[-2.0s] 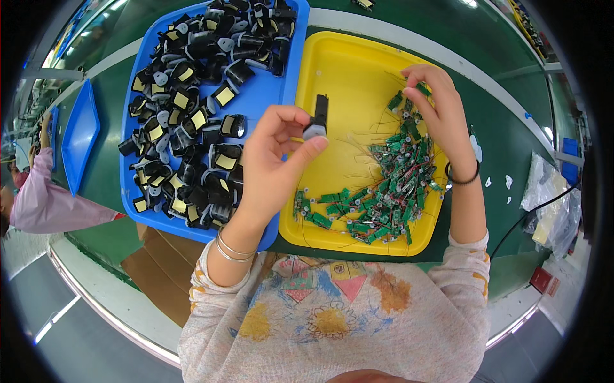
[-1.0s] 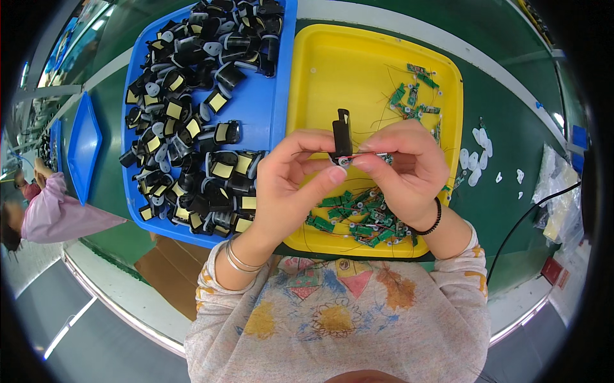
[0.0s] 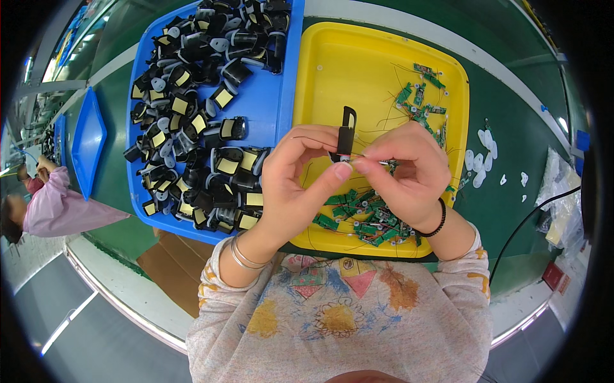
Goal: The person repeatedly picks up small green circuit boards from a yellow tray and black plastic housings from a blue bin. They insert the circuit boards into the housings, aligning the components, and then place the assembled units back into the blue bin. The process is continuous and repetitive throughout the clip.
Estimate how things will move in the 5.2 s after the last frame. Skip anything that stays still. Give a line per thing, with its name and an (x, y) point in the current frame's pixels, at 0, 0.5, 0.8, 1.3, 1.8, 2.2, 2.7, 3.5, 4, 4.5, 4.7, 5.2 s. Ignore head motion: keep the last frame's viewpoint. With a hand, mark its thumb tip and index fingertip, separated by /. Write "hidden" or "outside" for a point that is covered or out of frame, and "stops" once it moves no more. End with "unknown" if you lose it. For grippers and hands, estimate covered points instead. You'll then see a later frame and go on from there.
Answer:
black plastic housing with grey cap: (345, 136) (349, 159) (351, 153) (338, 151) (332, 157) (330, 161) (323, 157) (328, 155) (332, 152) (331, 148) (329, 154) (325, 147)
small green circuit board with wires: (384, 165) (369, 181) (369, 175) (370, 165) (362, 169) (354, 179) (354, 168) (350, 161) (349, 161) (336, 160) (335, 164) (352, 158)
left hand: (347, 171)/(338, 146) (339, 185)/(333, 169) (343, 186)/(334, 167) (338, 181)/(325, 159) (334, 182)/(326, 129) (336, 184)/(326, 132) (331, 174)/(312, 127) (332, 159)/(327, 122) (340, 166)/(328, 123) (335, 169)/(334, 120) (331, 174)/(333, 128) (336, 166)/(328, 117)
right hand: (358, 162)/(370, 153) (348, 187)/(359, 170) (350, 182)/(360, 165) (351, 174)/(355, 163) (349, 176)/(354, 169) (349, 183)/(353, 174) (354, 173)/(356, 155) (355, 161)/(355, 151) (355, 161)/(355, 153) (343, 168)/(350, 160) (344, 172)/(352, 163) (356, 164)/(361, 159)

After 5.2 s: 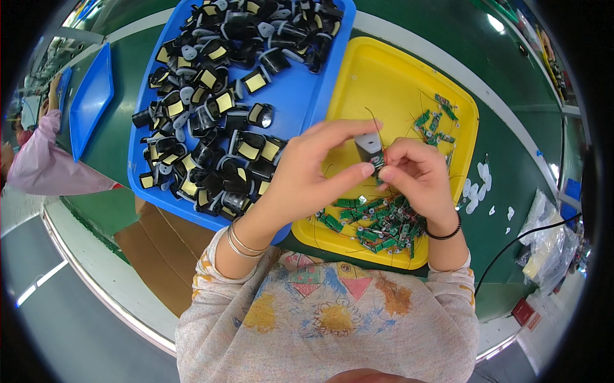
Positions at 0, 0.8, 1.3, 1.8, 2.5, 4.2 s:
black plastic housing with grey cap: (369, 149) (423, 23) (423, 23) (423, 23) (423, 23) hidden
small green circuit board with wires: (378, 165) (426, 19) (426, 19) (426, 19) (426, 19) hidden
black plastic housing with grey cap: (261, 115) (276, 105) (285, 99) (370, 155) (363, 142) (376, 142)
small green circuit board with wires: hidden hidden hidden (400, 165) (387, 156) (401, 180)
left hand: (361, 170)/(362, 124) (271, 113)/(267, 105) (293, 112)/(280, 103) (366, 180)/(358, 137) (365, 156)/(368, 140) (370, 174)/(366, 150)
right hand: (380, 172)/(384, 168) (438, 51)/(442, 46) (429, 141)/(440, 140) (396, 171)/(395, 158) (374, 160)/(377, 154) (379, 172)/(394, 166)

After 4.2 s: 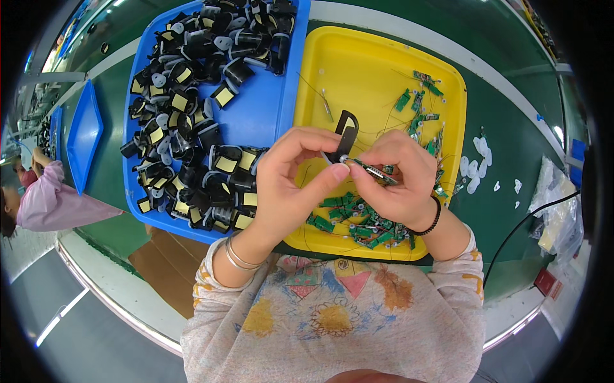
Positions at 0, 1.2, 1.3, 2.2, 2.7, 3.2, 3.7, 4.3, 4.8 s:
black plastic housing with grey cap: (344, 137) (348, 151) (347, 147) (331, 157) (318, 163) (334, 161) (339, 151) (337, 160) (303, 189)
small green circuit board with wires: (378, 173) (358, 173) (354, 170) (347, 184) (350, 173) (355, 174) (349, 167) (347, 178) (320, 207)
left hand: (344, 172)/(336, 148) (329, 177)/(331, 158) (333, 173)/(331, 152) (329, 184)/(317, 163) (312, 157)/(303, 123) (335, 167)/(318, 130) (339, 169)/(330, 128) (330, 175)/(324, 126) (355, 202)/(346, 140)
right hand: (355, 168)/(367, 160) (348, 176)/(354, 164) (352, 168)/(356, 159) (348, 186)/(348, 171) (352, 175)/(348, 158) (352, 170)/(352, 153) (344, 176)/(351, 168) (346, 180)/(352, 171) (341, 193)/(343, 186)

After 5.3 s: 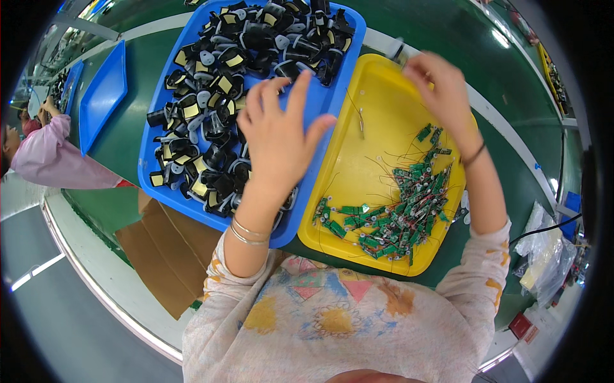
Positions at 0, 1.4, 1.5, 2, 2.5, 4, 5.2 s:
black plastic housing with grey cap: (397, 51) (415, 42) (415, 42) hidden hidden hidden hidden
small green circuit board with wires: (402, 53) (418, 40) hidden hidden hidden hidden hidden
black plastic housing with grey cap: hidden (386, 155) (384, 152) (386, 151) (388, 156) (364, 172) (373, 160)
small green circuit board with wires: hidden (404, 170) (405, 171) (403, 175) (398, 185) (380, 185) (386, 173)
left hand: (333, 125)/(308, 79) (368, 178)/(373, 156) (366, 176)/(369, 153) (368, 178)/(369, 157) (371, 181)/(369, 163) (366, 193)/(368, 150) (360, 170)/(360, 133)
right hand: (407, 74)/(410, 68) (391, 173)/(392, 164) (390, 173)/(392, 166) (384, 172)/(394, 166) (380, 181)/(388, 175) (374, 199)/(375, 184) (388, 174)/(389, 162)

